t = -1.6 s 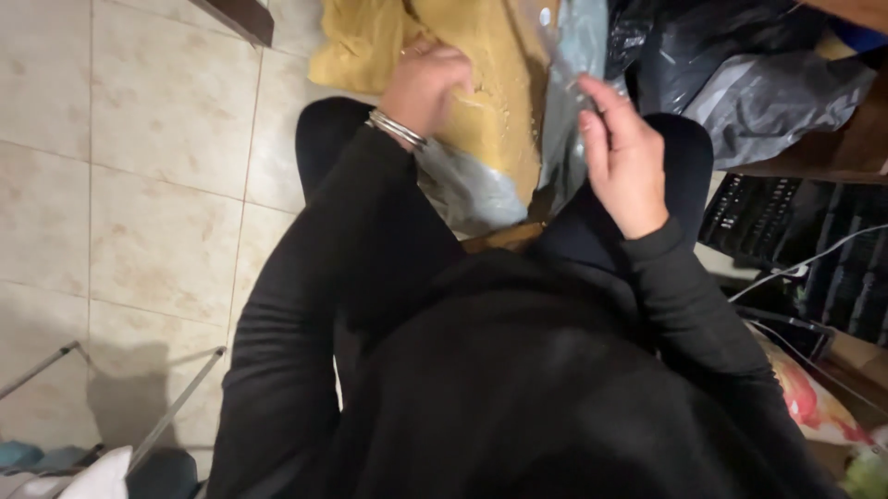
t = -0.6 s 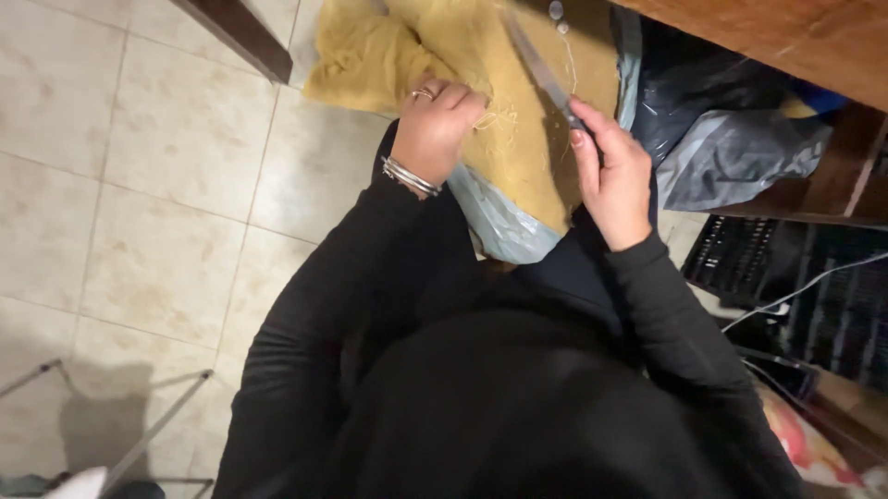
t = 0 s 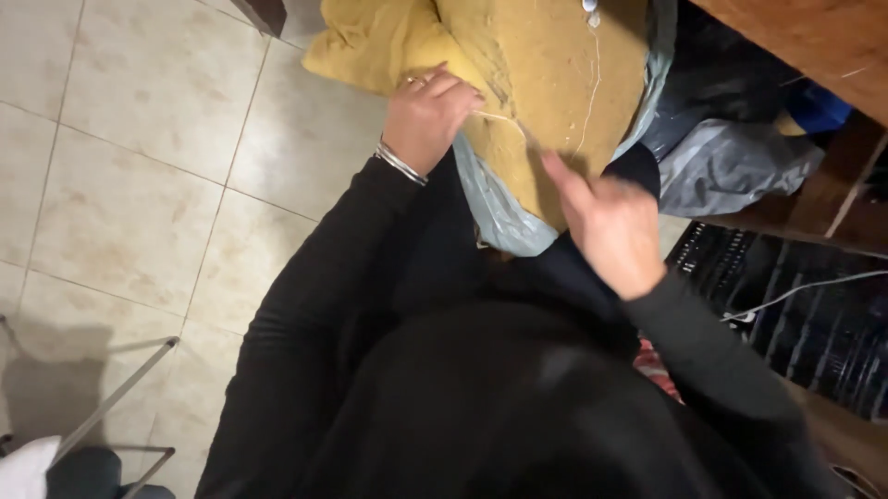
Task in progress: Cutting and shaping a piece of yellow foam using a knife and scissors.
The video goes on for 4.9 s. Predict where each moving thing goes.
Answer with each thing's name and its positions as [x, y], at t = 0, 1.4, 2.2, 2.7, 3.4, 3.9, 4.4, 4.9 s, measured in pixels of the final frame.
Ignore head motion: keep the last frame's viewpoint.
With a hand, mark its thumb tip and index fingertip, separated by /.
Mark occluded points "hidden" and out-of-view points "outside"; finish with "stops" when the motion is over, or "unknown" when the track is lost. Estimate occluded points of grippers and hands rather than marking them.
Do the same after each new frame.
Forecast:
knife with grey handle: [531, 143] [563, 162] [522, 208] [520, 129] [455, 104] [554, 220] [410, 47] [519, 211]
large yellow foam block: [566, 90] [565, 87] [574, 90] [563, 78] [565, 70] [571, 91] [568, 68] [576, 92]
thin yellow foam sheet: [388, 49] [382, 74] [382, 73] [372, 46] [364, 68] [375, 76] [353, 81] [378, 76]
left hand: [475, 98]/[474, 98] [458, 136]/[457, 141] [450, 134]/[443, 141] [465, 113]/[461, 102] [440, 109]/[437, 109] [449, 116]/[439, 116] [442, 124]/[437, 121] [432, 112]/[432, 114]
right hand: [570, 185]/[556, 150] [621, 218]/[600, 182] [558, 262]/[534, 229] [575, 189]/[555, 147] [495, 153]/[472, 108] [608, 269]/[588, 234] [449, 97]/[446, 74] [554, 253]/[533, 214]

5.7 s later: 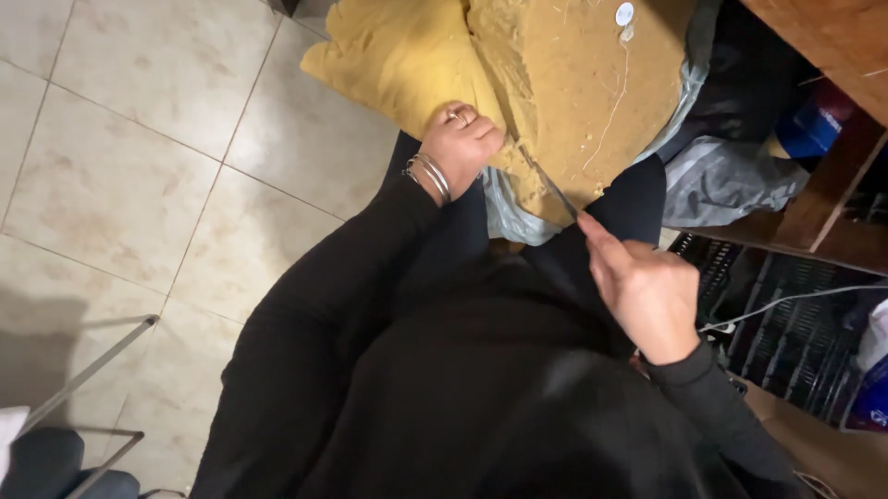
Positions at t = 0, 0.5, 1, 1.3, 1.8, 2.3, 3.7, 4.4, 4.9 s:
knife with grey handle: [554, 190] [504, 110] [505, 129] [549, 234] [582, 191] [469, 34] [465, 25] [559, 247] [610, 236]
large yellow foam block: [594, 97] [587, 78] [587, 87] [587, 113] [589, 98] [593, 74] [586, 65] [591, 112] [579, 123]
thin yellow foam sheet: [402, 62] [396, 59] [399, 61] [406, 66] [396, 49] [391, 47] [385, 46] [404, 61] [409, 62]
left hand: [500, 129]/[498, 139] [482, 143]/[489, 139] [474, 138]/[489, 131] [479, 139]/[489, 138] [491, 126]/[504, 102] [484, 130]/[482, 123] [478, 134]/[480, 127] [480, 136]/[480, 132] [514, 180]/[524, 168]
right hand: [597, 243]/[579, 218] [544, 165]/[527, 117] [542, 189]/[527, 144] [584, 282]/[567, 242] [623, 253]/[615, 215] [496, 84]/[496, 41] [483, 64]/[485, 21] [586, 299]/[577, 259] [646, 295]/[640, 261]

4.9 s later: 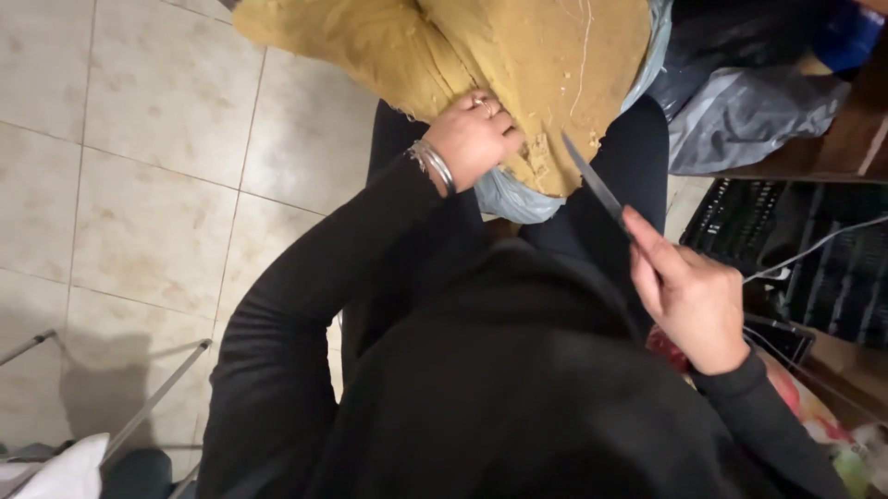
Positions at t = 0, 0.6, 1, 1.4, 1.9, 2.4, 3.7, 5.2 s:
knife with grey handle: [599, 190] [568, 125] [550, 202] [523, 122] [558, 215] [585, 183] [596, 195] [489, 79]
large yellow foam block: [558, 72] [550, 53] [555, 62] [548, 66] [554, 78] [556, 73] [561, 69] [558, 50]
thin yellow foam sheet: [368, 44] [368, 27] [397, 24] [387, 43] [400, 44] [413, 49] [435, 49] [429, 57]
left hand: [499, 147]/[508, 133] [524, 102]/[511, 108] [520, 155]/[520, 120] [509, 154]/[505, 148] [487, 135]/[494, 135] [501, 157]/[516, 130] [471, 130]/[470, 133] [459, 152]/[467, 148]
right hand: [647, 249]/[634, 212] [567, 175]/[576, 171] [570, 244]/[571, 223] [571, 167]/[551, 147] [586, 260]/[580, 226] [629, 242]/[620, 210] [650, 261]/[635, 222] [526, 138]/[519, 93]

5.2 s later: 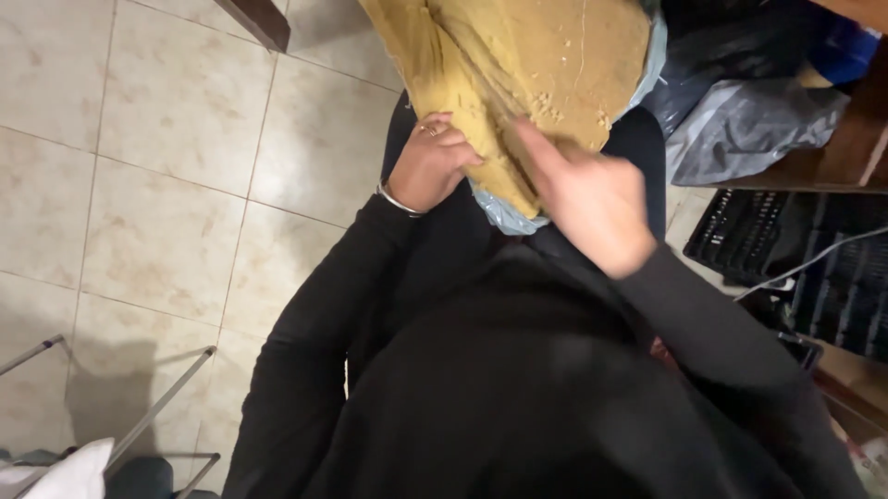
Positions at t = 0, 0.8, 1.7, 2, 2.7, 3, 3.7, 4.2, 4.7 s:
knife with grey handle: [494, 97] [550, 230] [481, 103] [550, 229] [517, 86] [418, 18] [559, 231] [447, 47] [493, 141]
large yellow foam block: [562, 67] [569, 87] [552, 68] [565, 95] [557, 62] [562, 55] [561, 94] [538, 52] [532, 78]
thin yellow foam sheet: [437, 76] [459, 95] [441, 81] [455, 98] [430, 57] [415, 73] [439, 88] [416, 79] [421, 86]
left hand: [467, 166]/[474, 163] [481, 160]/[481, 160] [456, 172]/[464, 164] [475, 165]/[476, 164] [459, 154]/[482, 122] [476, 140]/[473, 134] [477, 143]/[473, 139] [472, 148]/[465, 139] [460, 128]/[459, 125]
right hand: [531, 153]/[523, 110] [577, 275]/[565, 240] [499, 138]/[492, 99] [588, 280]/[569, 241] [569, 145]/[555, 101] [455, 54]/[445, 19] [601, 284]/[574, 237] [502, 104]/[480, 55] [536, 185]/[512, 150]

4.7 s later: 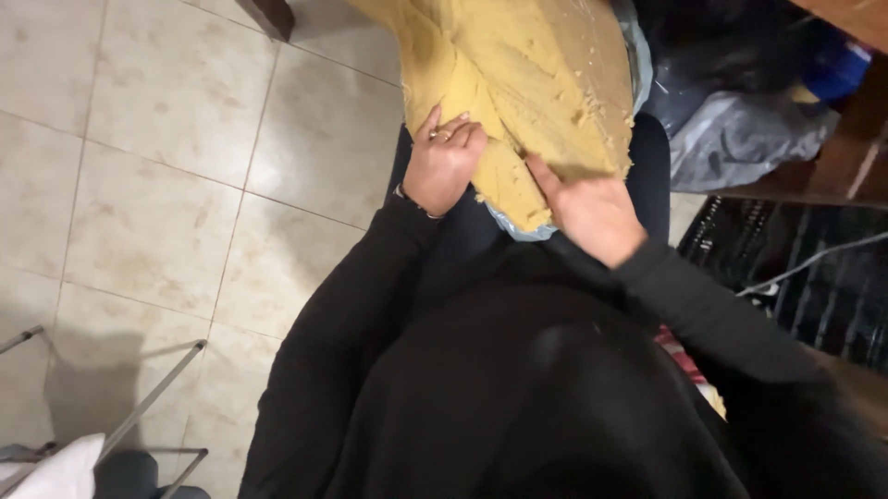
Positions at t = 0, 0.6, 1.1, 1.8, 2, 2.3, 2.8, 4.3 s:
knife with grey handle: [515, 144] [584, 144] [463, 49] [613, 252] [631, 245] [650, 117] [637, 75] [558, 243]
large yellow foam block: [555, 83] [578, 55] [585, 37] [595, 105] [608, 100] [627, 91] [625, 55] [598, 97]
thin yellow foam sheet: [444, 86] [434, 77] [427, 74] [433, 85] [440, 77] [450, 61] [444, 100] [452, 84]
left hand: [480, 129]/[479, 126] [478, 147]/[474, 139] [476, 149]/[472, 141] [473, 145]/[466, 144] [475, 146]/[474, 131] [500, 164]/[510, 160] [478, 148]/[471, 123] [498, 141]/[501, 117]
right hand: [556, 189]/[533, 153] [638, 198]/[624, 153] [489, 74]/[474, 47] [660, 296]/[645, 252] [687, 282]/[677, 251] [634, 165]/[668, 135] [620, 80]/[637, 84] [583, 282]/[577, 252]

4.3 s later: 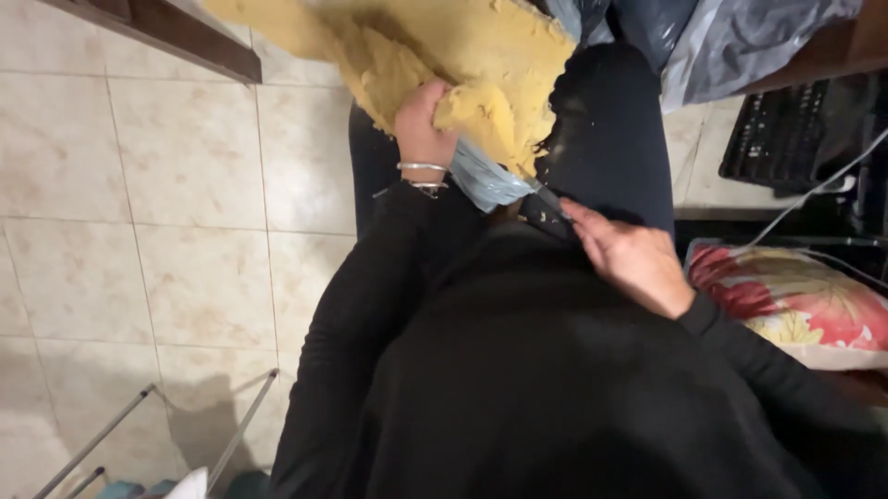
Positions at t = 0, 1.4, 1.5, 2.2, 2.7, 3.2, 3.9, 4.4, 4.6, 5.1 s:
knife with grey handle: [548, 198] outside outside [609, 33] [559, 28] [541, 44] hidden hidden hidden hidden
large yellow foam block: [493, 49] [492, 23] [488, 26] [515, 28] outside [409, 105] stops
thin yellow foam sheet: [388, 76] [431, 152] [409, 130] [70, 96] [2, 86] [345, 84] [303, 40] [320, 76] [317, 67] [312, 41]
left hand: [457, 113]/[450, 89] [464, 252]/[474, 234] [446, 212]/[455, 191] outside outside [218, 89]/[210, 91] [314, 84]/[300, 69] [325, 70]/[312, 53] [325, 64]/[312, 48] [347, 45]/[325, 23]
right hand: [587, 231]/[571, 202] [565, 27]/[588, 21] [548, 32]/[568, 24] [591, 46]/[596, 50] [534, 48]/[549, 22] [530, 63]/[546, 41] outside [584, 229]/[563, 200] [565, 250]/[541, 230] [493, 230]/[491, 213]

